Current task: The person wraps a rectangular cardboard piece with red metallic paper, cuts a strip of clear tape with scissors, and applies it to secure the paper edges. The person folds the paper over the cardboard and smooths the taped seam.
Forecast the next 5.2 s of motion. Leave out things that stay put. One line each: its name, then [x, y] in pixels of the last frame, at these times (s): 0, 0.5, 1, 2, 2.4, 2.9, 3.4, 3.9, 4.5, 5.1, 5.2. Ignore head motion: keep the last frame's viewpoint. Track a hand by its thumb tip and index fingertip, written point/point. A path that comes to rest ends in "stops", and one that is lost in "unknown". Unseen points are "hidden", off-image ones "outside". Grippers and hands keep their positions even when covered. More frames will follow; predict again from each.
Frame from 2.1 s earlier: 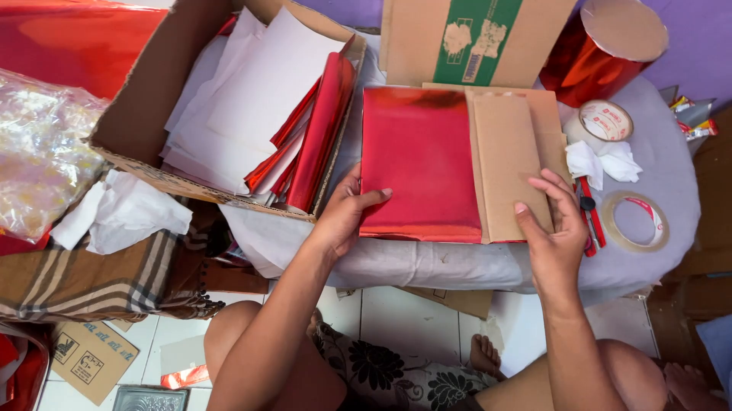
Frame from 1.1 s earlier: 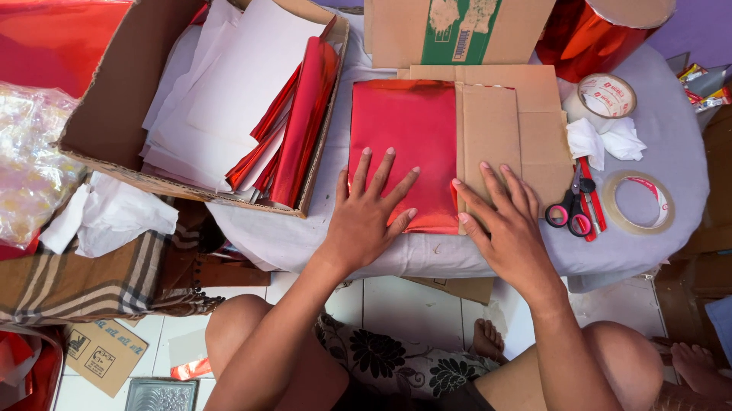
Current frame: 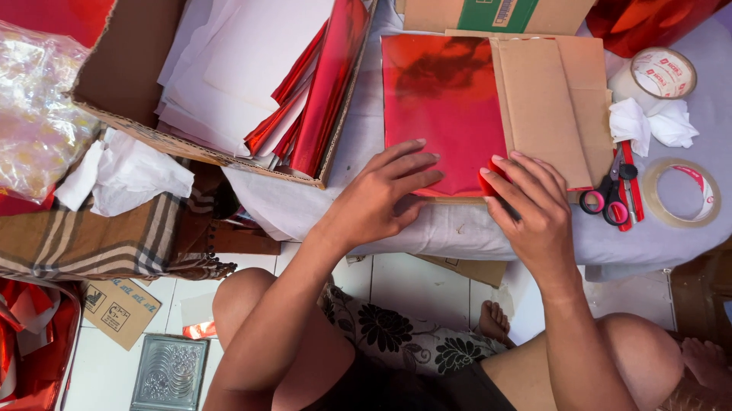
thin roll of clear tape: [681, 193] [681, 193] [681, 193] [475, 182] [465, 185] [467, 200] [475, 215] [460, 308] [459, 314] [448, 319] [446, 319]
left hand: [418, 203]/[442, 175] [427, 198]/[441, 176] [485, 210]/[493, 190] [495, 206]/[505, 193] [488, 212]/[491, 194] [490, 230]/[475, 157] [507, 226]/[501, 170] [491, 273]/[485, 270] [484, 264]/[489, 277] [476, 260]/[488, 274] [479, 259]/[490, 276]
right hand: [488, 190]/[482, 171] [497, 187]/[492, 173] [643, 199]/[624, 182] [498, 209]/[498, 203] [499, 191]/[509, 167] [506, 188]/[511, 185] [513, 207]/[517, 205] [489, 233]/[488, 234] [485, 231]/[491, 234] [492, 207]/[490, 206] [520, 190]/[519, 185]

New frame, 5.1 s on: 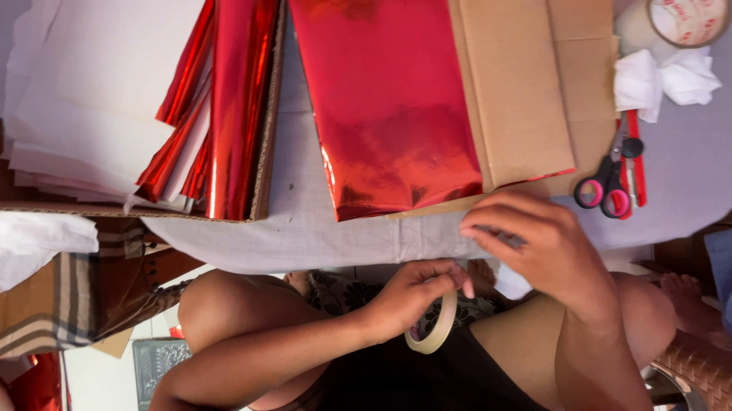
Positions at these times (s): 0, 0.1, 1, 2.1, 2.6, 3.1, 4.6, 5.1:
thin roll of clear tape: [431, 317] [432, 318] [439, 320] [430, 322] [416, 318] [427, 336] [405, 328] [402, 332]
black scissors with pink handle rings: [606, 179] [606, 179] [608, 177] [508, 288] [505, 298] [491, 292] [489, 286] [495, 298]
left hand: [455, 278]/[469, 295] [458, 276]/[472, 296] [459, 282]/[472, 296] [454, 275]/[460, 307] [442, 274]/[442, 306] [460, 323]/[459, 320] [421, 280]/[426, 308] [418, 282]/[424, 318]
right hand: [469, 228]/[467, 229] [503, 203]/[502, 199] [611, 213]/[612, 219] [537, 314]/[516, 315] [535, 327]/[523, 334] [453, 300]/[460, 286] [517, 308]/[467, 287] [501, 333]/[517, 326]

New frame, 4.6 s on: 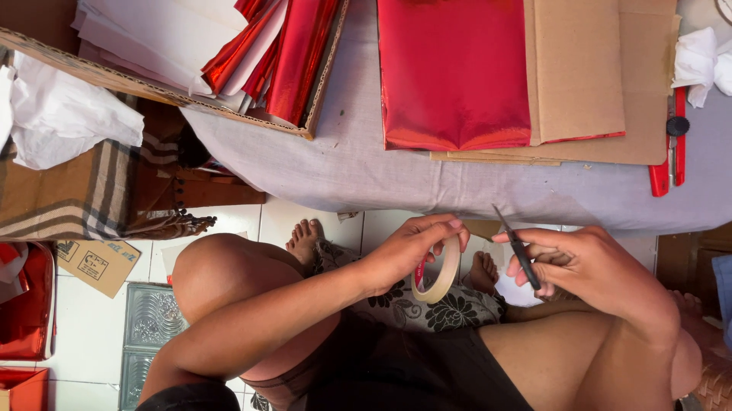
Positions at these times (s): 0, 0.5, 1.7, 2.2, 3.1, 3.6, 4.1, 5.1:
thin roll of clear tape: [436, 267] [434, 267] [429, 268] [429, 268] [450, 278] [488, 269] [490, 274] [494, 267]
black scissors with pink handle rings: [517, 247] [525, 255] [511, 255] [493, 250] [513, 237] [556, 214] [554, 213] [604, 254]
left hand: [459, 222]/[460, 250] [458, 220]/[459, 255] [453, 226]/[456, 248] [453, 223]/[452, 251] [486, 269]/[492, 263] [523, 255]/[504, 243] [516, 234]/[511, 251] [512, 226]/[521, 251]
right hand: [545, 267]/[496, 243] [530, 284]/[545, 282] [513, 279]/[530, 284] [488, 275]/[492, 278] [481, 239]/[491, 232] [528, 207]/[543, 205] [528, 208]/[541, 204] [579, 266]/[589, 250]

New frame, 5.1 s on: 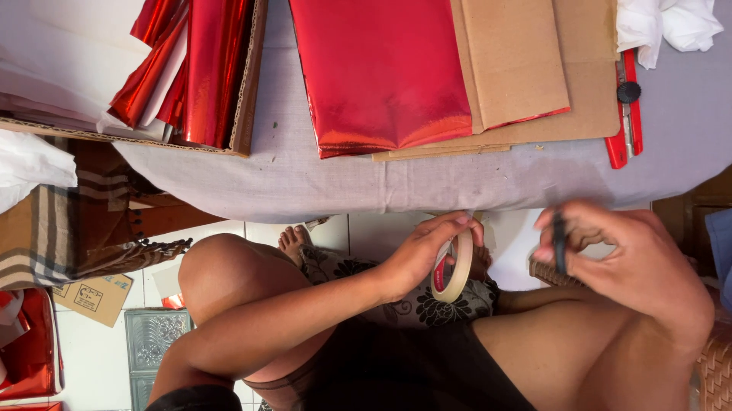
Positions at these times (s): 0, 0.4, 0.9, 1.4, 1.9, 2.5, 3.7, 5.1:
thin roll of clear tape: [452, 264] [451, 264] [450, 266] [449, 266] [443, 266] [442, 272] [357, 267] [355, 274]
black scissors with pink handle rings: [559, 240] [533, 236] [508, 235] [524, 243] [505, 241] [516, 249] [408, 201] [423, 236]
left hand: [466, 219]/[478, 245] [465, 217]/[477, 248] [464, 216]/[475, 247] [462, 219]/[471, 245] [461, 218]/[465, 247] [461, 225]/[471, 259] [380, 238]/[387, 238] [370, 226]/[381, 254]
right hand: [536, 255]/[545, 236] [537, 264]/[557, 272] [508, 265]/[539, 268] [516, 268]/[562, 268] [501, 271]/[536, 272] [511, 280]/[545, 273] [389, 198]/[389, 192] [430, 267]/[451, 269]

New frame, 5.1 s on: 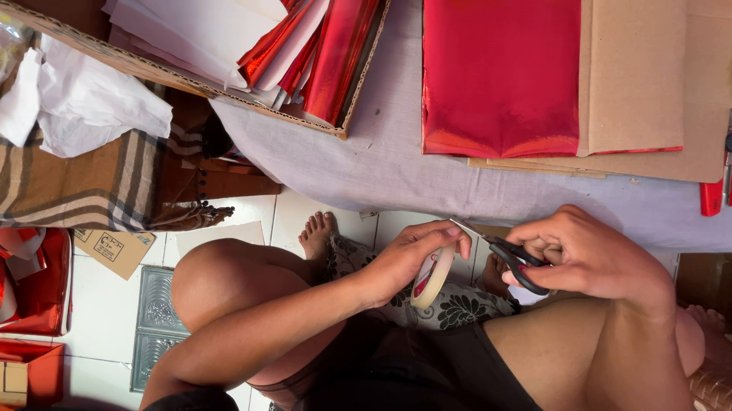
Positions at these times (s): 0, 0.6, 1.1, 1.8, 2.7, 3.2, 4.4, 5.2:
thin roll of clear tape: [432, 274] [426, 280] [433, 279] [410, 267] [412, 270] [410, 275] [404, 275] [407, 285]
black scissors with pink handle rings: [502, 248] [535, 265] [488, 238] [474, 201] [463, 191] [489, 249] [500, 259] [495, 241]
left hand: [456, 229]/[462, 259] [455, 242]/[457, 265] [471, 277]/[474, 259] [437, 235]/[450, 237] [432, 226]/[440, 252] [434, 226]/[437, 255] [429, 228]/[429, 257] [436, 245]/[434, 271]
right hand: [507, 280]/[528, 285] [523, 287]/[528, 288] [459, 239]/[468, 233] [452, 196]/[457, 190] [493, 198]/[456, 167] [482, 287]/[539, 262] [491, 299]/[536, 283] [465, 252]/[466, 221]

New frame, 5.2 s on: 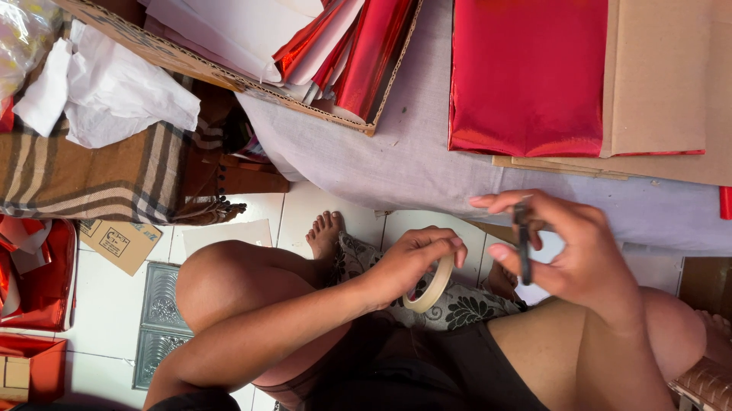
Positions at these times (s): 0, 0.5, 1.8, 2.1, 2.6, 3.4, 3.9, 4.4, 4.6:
thin roll of clear tape: [428, 281] [475, 293] [578, 285] [568, 288] [572, 288] [566, 286] [566, 285] [571, 300] [594, 311]
black scissors with pink handle rings: [522, 237] [544, 258] [633, 227] [670, 274] [632, 271] [651, 288] [634, 216] [664, 226] outside
left hand: [457, 241]/[456, 267] [519, 280]/[527, 277] [613, 262]/[603, 269] [600, 246]/[599, 272] [604, 249]/[604, 275] [597, 249]/[594, 277] [596, 249]/[593, 274] [614, 293]/[604, 293] [627, 337]/[629, 308]
right hand: [490, 248]/[492, 218] [530, 259]/[527, 243] [653, 231]/[644, 211] [649, 301]/[666, 305] [627, 300]/[644, 304] [644, 320]/[660, 322] [616, 222]/[651, 212] [639, 239]/[673, 210] outside

